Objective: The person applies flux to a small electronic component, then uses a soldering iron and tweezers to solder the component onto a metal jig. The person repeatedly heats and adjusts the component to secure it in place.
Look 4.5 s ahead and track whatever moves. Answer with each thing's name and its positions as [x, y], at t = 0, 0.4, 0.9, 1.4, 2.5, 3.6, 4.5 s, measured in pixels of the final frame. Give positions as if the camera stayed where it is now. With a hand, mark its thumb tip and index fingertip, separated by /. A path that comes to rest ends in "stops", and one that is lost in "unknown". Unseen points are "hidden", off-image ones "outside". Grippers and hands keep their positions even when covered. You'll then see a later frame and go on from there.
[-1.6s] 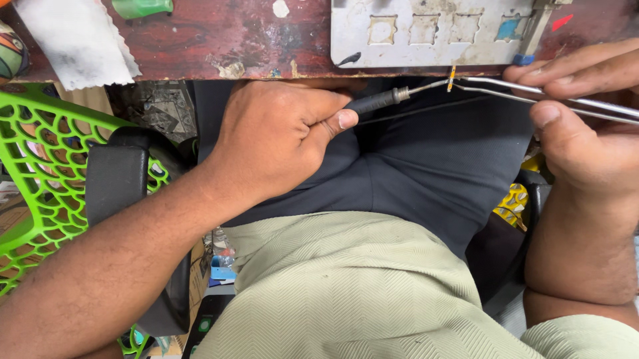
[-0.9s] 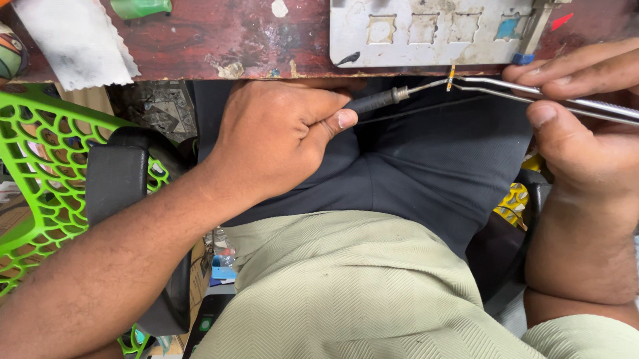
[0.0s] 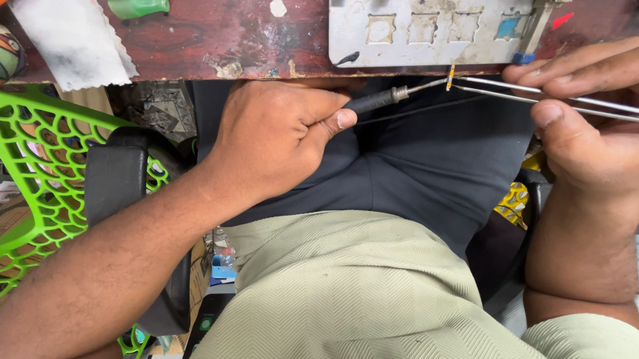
soldering iron with dark grip: [377, 99] [380, 99] [380, 99] [378, 100] [378, 98] [375, 102] [351, 125]
angled metal tweezers: [566, 102] [567, 102] [567, 102] [565, 102] [564, 100] [562, 111] [564, 129]
left hand: [351, 115]/[350, 111] [353, 115]/[348, 113] [353, 115]/[350, 114] [351, 116]/[349, 114] [353, 114]/[348, 112] [351, 117]/[345, 116] [373, 153]/[341, 147]
right hand: [545, 103]/[563, 90] [545, 105]/[563, 90] [545, 101]/[562, 90] [540, 100]/[557, 91] [538, 98]/[556, 92] [533, 117]/[559, 92] [511, 111]/[544, 106]

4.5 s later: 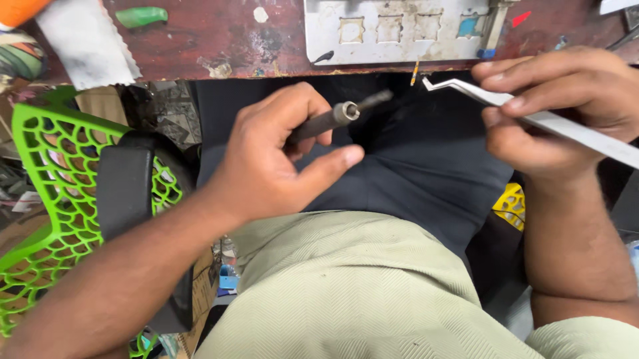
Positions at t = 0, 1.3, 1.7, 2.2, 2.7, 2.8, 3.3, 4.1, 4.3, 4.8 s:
soldering iron with dark grip: [332, 119] [358, 102] [359, 102] [360, 103] [362, 103] [362, 103] [362, 104] [348, 127] [357, 129] [350, 110]
angled metal tweezers: [540, 118] [532, 119] [533, 120] [533, 121] [535, 119] [535, 119] [536, 119] [534, 121] [550, 116] [563, 112]
left hand: [353, 144]/[324, 140] [402, 91]/[390, 87] [402, 92]/[394, 87] [401, 93]/[394, 87] [399, 95]/[394, 84] [400, 95]/[393, 84] [402, 96]/[392, 86] [335, 143]/[334, 124] [330, 137]/[338, 106] [330, 122]/[322, 98]
right hand: [489, 104]/[519, 97] [475, 104]/[517, 102] [476, 108]/[518, 102] [474, 109]/[515, 106] [476, 107]/[517, 105] [477, 107]/[519, 103] [480, 104]/[524, 97] [476, 101]/[514, 99] [496, 90]/[535, 92] [513, 86]/[560, 87]

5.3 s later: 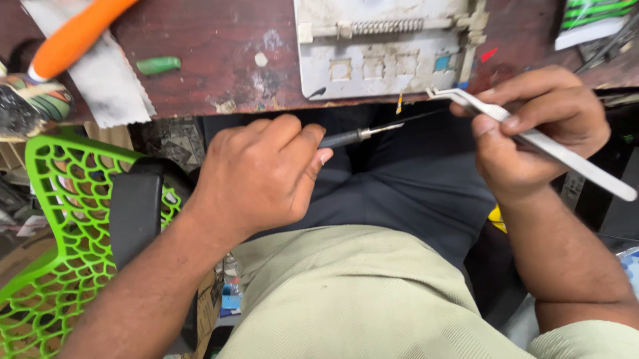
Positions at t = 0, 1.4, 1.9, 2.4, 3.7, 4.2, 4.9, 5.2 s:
soldering iron with dark grip: [345, 139] [342, 125] [342, 125] [344, 125] [344, 125] [344, 125] [340, 126] [331, 127]
angled metal tweezers: [531, 136] [520, 132] [526, 133] [522, 134] [522, 125] [540, 110] [554, 117] [557, 115]
left hand: [324, 155]/[316, 140] [323, 140]/[314, 135] [323, 142]/[313, 135] [325, 142]/[313, 138] [325, 142]/[313, 137] [324, 142]/[313, 135] [319, 140]/[310, 134] [313, 141]/[307, 131]
right hand: [484, 108]/[515, 117] [467, 113]/[492, 117] [457, 114]/[478, 101] [452, 116]/[472, 106] [458, 114]/[477, 107] [492, 114]/[499, 95] [490, 119]/[533, 93] [473, 122]/[565, 79]

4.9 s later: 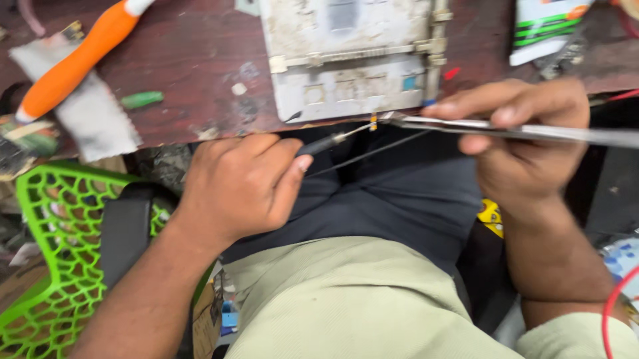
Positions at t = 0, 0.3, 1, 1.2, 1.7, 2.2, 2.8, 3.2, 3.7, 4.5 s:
angled metal tweezers: [519, 131] [521, 129] [523, 119] [523, 117] [522, 119] [521, 120] stops
right hand: [462, 134]/[499, 108] [446, 138]/[525, 96] [449, 133]/[523, 102] [450, 128]/[525, 97] [451, 129]/[531, 101] [452, 131]/[528, 101] [449, 128]/[521, 90] [450, 130]/[525, 96] [450, 130]/[519, 77] [452, 128]/[508, 77]

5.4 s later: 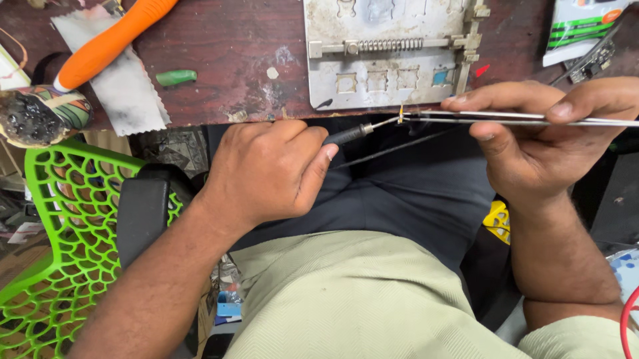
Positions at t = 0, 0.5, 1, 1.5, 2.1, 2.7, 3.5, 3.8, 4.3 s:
right hand: [472, 125]/[549, 77] [473, 120]/[554, 67] [474, 120]/[562, 69] [475, 120]/[563, 71] [474, 120]/[557, 70] [470, 121]/[510, 87] [470, 125]/[486, 103] stops

